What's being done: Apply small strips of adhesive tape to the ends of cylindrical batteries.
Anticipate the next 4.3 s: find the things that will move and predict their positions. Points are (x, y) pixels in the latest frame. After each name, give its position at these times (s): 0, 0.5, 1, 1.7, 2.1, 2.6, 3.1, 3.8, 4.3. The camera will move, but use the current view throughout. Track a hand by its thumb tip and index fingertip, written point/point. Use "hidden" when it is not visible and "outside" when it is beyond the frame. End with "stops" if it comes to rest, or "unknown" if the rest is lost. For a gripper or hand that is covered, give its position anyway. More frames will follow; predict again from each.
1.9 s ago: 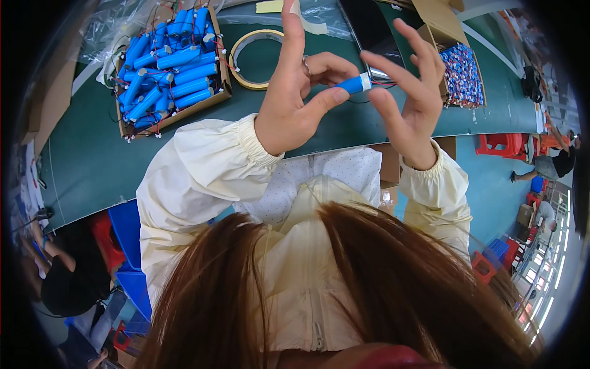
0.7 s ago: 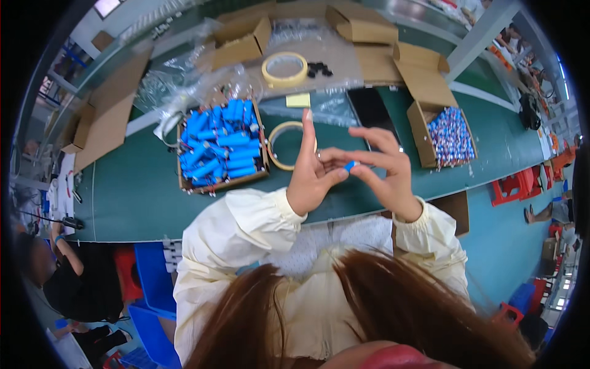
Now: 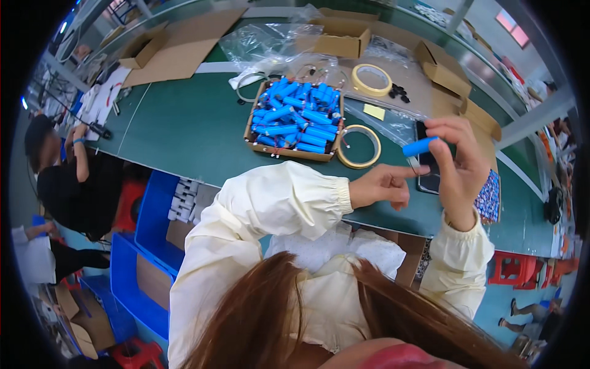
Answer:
blue battery with wires: (419, 147) (309, 97) (272, 81) (272, 101) (269, 101) (270, 94) (272, 88) (272, 86) (266, 89)
left hand: (407, 196)/(424, 169) (408, 206)/(414, 208) (415, 206)/(420, 189) (413, 203)/(417, 195) (411, 208)/(414, 199) (411, 206)/(423, 175) (411, 210)/(419, 184) (410, 210)/(420, 183) (408, 206)/(417, 194)
right hand: (436, 140)/(432, 134) (307, 75)/(310, 78) (264, 64)/(273, 68) (269, 89)/(270, 86) (268, 92)/(264, 87) (267, 92)/(263, 83) (269, 95)/(268, 78) (267, 95)/(270, 78) (256, 95)/(272, 80)

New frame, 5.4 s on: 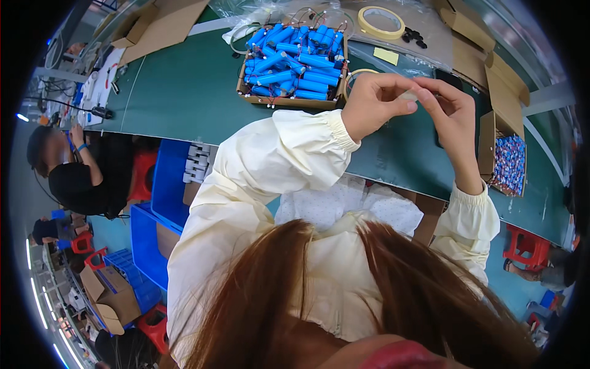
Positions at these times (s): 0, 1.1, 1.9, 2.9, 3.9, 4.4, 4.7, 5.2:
blue battery with wires: hidden hidden hidden hidden hidden (519, 128) (517, 132) (415, 124)
long strip of masking tape: (407, 96) (402, 110) (385, 127) (396, 128) (416, 121) (415, 82) (418, 86) (413, 72)
small piece of masking tape: hidden hidden hidden hidden hidden (551, 120) (546, 120) (455, 111)
left hand: (413, 108)/(415, 94) (402, 114)/(404, 96) (405, 109)/(405, 115) (401, 115)/(406, 109) (406, 120)/(418, 99) (412, 125)/(410, 76) (412, 124)/(405, 75) (413, 137)/(391, 66)
right hand: (419, 90)/(414, 81) (411, 111)/(411, 112) (414, 117)/(413, 115) (494, 137)/(516, 134) (524, 130)/(531, 120) (540, 127)/(549, 120) (534, 129)/(544, 119) (436, 134)/(456, 113)

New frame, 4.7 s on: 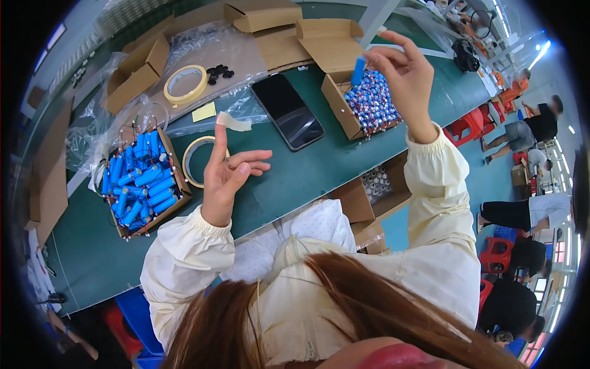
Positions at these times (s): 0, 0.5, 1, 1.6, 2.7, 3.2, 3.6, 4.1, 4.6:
blue battery with wires: (358, 72) (249, 163) (260, 169) (268, 175) (250, 185) (256, 187) (264, 178) (262, 183) (266, 176)
long strip of masking tape: (234, 123) (222, 116) (222, 115) (233, 124) (220, 138) (231, 140) (242, 133) (234, 128) (226, 125)
small piece of masking tape: (381, 32) (271, 122) (291, 154) (270, 170) (272, 175) (283, 175) (272, 168) (272, 174) hidden
left hand: (249, 163)/(221, 120) (258, 172)/(205, 124) (263, 174)/(200, 124) (271, 188)/(220, 132) (270, 187)/(206, 164) (273, 188)/(213, 170) (266, 181)/(231, 132) (263, 184)/(222, 129) (264, 183)/(224, 129)
right hand: (373, 54)/(378, 34) (270, 157)/(271, 125) (294, 158)/(293, 152) (273, 170)/(282, 166) (280, 166)/(283, 166) (288, 168)/(300, 163) (272, 165)/(288, 183) (271, 188)/(261, 175) (269, 180)/(251, 168)

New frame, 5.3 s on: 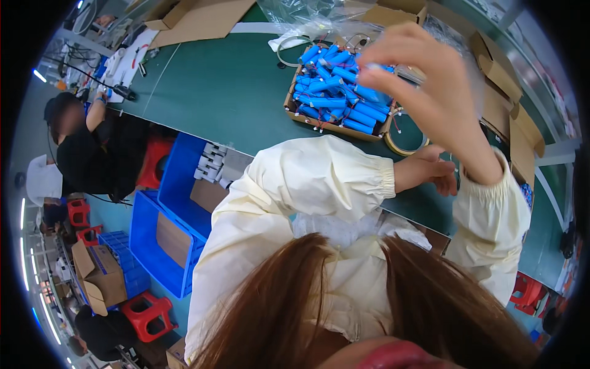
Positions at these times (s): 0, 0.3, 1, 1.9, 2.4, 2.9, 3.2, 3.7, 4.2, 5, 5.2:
blue battery with wires: (373, 71) (323, 48) (310, 57) hidden hidden hidden hidden hidden hidden hidden hidden
long strip of masking tape: hidden hidden hidden (458, 164) (432, 156) (435, 157) (436, 160) (428, 167) (424, 172) (429, 171) (434, 169)
small piece of masking tape: hidden hidden hidden hidden hidden hidden hidden hidden hidden (508, 192) (536, 203)
left hand: (453, 166)/(460, 153) (451, 170)/(457, 153) (453, 174)/(452, 177) (450, 173)/(457, 164) (446, 152)/(449, 140) (434, 161)/(439, 124) (437, 162)/(442, 141) (440, 159)/(438, 158) (444, 161)/(443, 161) (436, 162)/(439, 155) (436, 163)/(442, 152)
right hand: (375, 77)/(374, 65) (306, 33)/(314, 34) (313, 67)/(317, 60) (472, 154)/(467, 138) (453, 150)/(454, 136) (452, 157)/(448, 152) (443, 161)/(443, 160) (445, 161)/(445, 163) (449, 163)/(449, 165) (495, 200)/(509, 192) (520, 211)/(535, 204)

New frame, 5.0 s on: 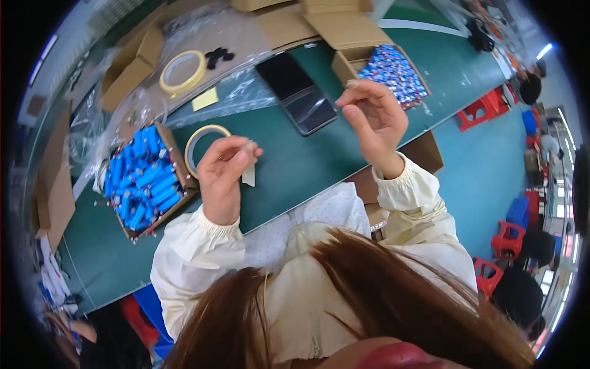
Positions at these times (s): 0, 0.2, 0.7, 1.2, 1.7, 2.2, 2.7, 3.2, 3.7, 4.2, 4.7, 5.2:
blue battery with wires: hidden hidden hidden (372, 53) (298, 94) (257, 158) (246, 151) (242, 152) (242, 152) (250, 143) (240, 150) (248, 150)
long strip of masking tape: (249, 166) (250, 160) (255, 151) (259, 150) (213, 101) (225, 103) (199, 106) (204, 111) (202, 109) (206, 97) (203, 107) (217, 106)
small piece of masking tape: (351, 84) (402, 52) hidden hidden hidden hidden hidden hidden hidden (263, 121) (254, 135) (239, 137)
left hand: (244, 154)/(245, 141) (244, 156)/(244, 136) (247, 155)/(248, 127) (252, 156)/(255, 128) (246, 147)/(195, 109) (261, 159)/(210, 113) (252, 157)/(185, 122) (243, 155)/(186, 123) (243, 155)/(185, 122) (251, 148)/(186, 115) (250, 181)/(165, 140) (241, 155)/(199, 121)
right hand: (346, 107)/(352, 83) (393, 78)/(403, 54) (367, 63)/(370, 37) (385, 34)/(381, 16) (326, 61)/(323, 21) (260, 125)/(244, 84) (251, 119)/(255, 119) (244, 142)/(251, 142) (246, 142)/(254, 140) (281, 135)/(271, 133) (248, 140)/(243, 137) (253, 138)/(240, 130)

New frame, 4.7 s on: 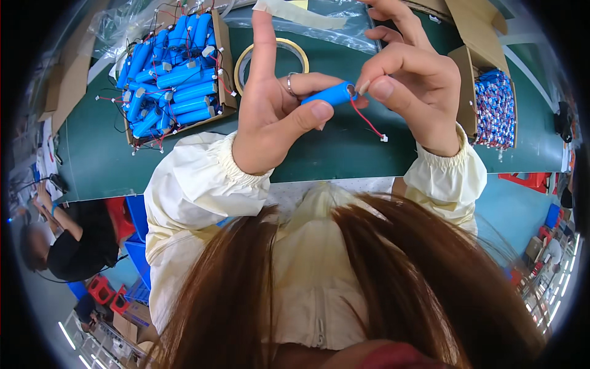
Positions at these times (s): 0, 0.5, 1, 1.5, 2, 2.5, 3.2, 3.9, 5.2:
blue battery with wires: (329, 97) (328, 95) (325, 94) (322, 98) (326, 102) (330, 102) (325, 100) (326, 93) (341, 104)
long strip of masking tape: (301, 14) (312, 22) (315, 24) (307, 16) (309, 16) (314, 20) (312, 22) (306, 13) (300, 11)
small piece of masking tape: (362, 89) (345, 83) (340, 84) (340, 87) (352, 91) (367, 97) (345, 92) (345, 85) (350, 100)
left hand: (315, 135)/(221, 36) (323, 101)/(273, 29) (322, 103)/(271, 28) (322, 108)/(260, 25) (323, 112)/(261, 25) (328, 113)/(260, 21) (320, 100)/outside (304, 131)/(233, 23) (331, 112)/(286, 21)
right hand: (350, 91)/(344, 83) (366, 96)/(352, 75) (356, 94)/(344, 82) (344, 99)/(338, 71) (349, 95)/(327, 56) (381, 116)/(368, 75) (347, 109)/(341, 82) (339, 96)/(324, 56) (358, 95)/(320, 101)

